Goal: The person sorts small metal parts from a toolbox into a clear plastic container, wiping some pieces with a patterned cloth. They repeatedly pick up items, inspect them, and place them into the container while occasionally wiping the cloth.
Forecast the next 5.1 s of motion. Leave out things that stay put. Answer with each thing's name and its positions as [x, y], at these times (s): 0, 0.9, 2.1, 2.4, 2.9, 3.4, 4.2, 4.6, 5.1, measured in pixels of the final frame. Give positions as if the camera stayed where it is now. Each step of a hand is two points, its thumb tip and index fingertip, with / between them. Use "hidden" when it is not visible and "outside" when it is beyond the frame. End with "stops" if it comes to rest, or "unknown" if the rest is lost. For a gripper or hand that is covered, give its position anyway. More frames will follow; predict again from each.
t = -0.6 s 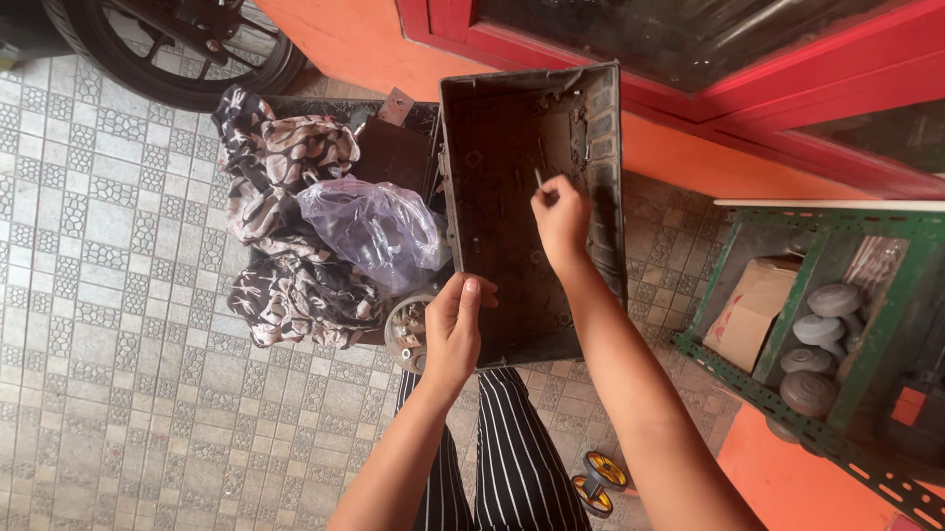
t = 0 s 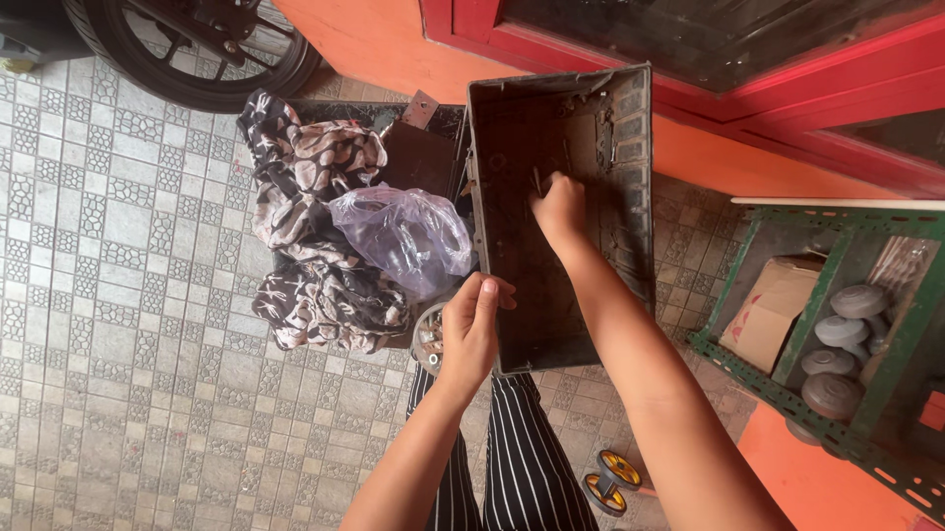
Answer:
bunch of small metal bolts: [537, 183] [524, 206] [571, 267] [561, 277] [461, 336] hidden hidden hidden hidden
left hand: [491, 281]/[511, 294] [442, 298]/[464, 308] [530, 300]/[535, 304] [532, 288]/[533, 274] [397, 292]/[409, 289] [477, 308]/[487, 291] [589, 258]/[634, 242] [480, 268]/[552, 211] [180, 423]/[224, 326]
right hand: [533, 195]/[546, 185] [525, 213]/[534, 208] [576, 278]/[582, 275] [565, 292]/[579, 293] [469, 351]/[479, 342] [539, 329]/[548, 292] [608, 300]/[635, 244] [728, 274]/[666, 210] [515, 330]/[438, 275]

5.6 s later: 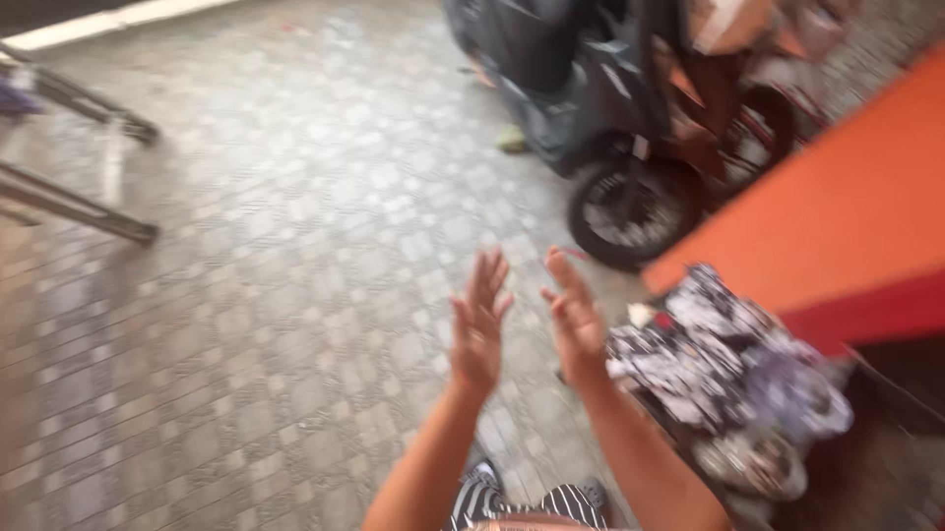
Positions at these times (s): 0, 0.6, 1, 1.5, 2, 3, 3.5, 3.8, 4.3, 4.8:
black and white patterned cloth: [687, 351] [687, 351] [687, 351] [687, 351] [657, 358] [711, 370] [714, 355] [698, 364] [685, 360] [781, 284]
left hand: [452, 298]/[488, 255] [357, 224]/[395, 187] [469, 160]/[506, 152] [632, 248]/[642, 256] [644, 333]/[635, 321] [750, 371]/[772, 362] [730, 374]/[741, 371] [706, 349]/[712, 324] [700, 348]/[694, 346] [792, 278]/[852, 311]
right hand: [554, 303]/[555, 264] [466, 203]/[470, 187] [607, 218]/[617, 210] [642, 349]/[685, 348] [667, 386]/[686, 372] [694, 392]/[696, 376] [786, 389]/[761, 379] [790, 412]/[753, 398] [691, 372]/[729, 373] [827, 347]/[849, 360]

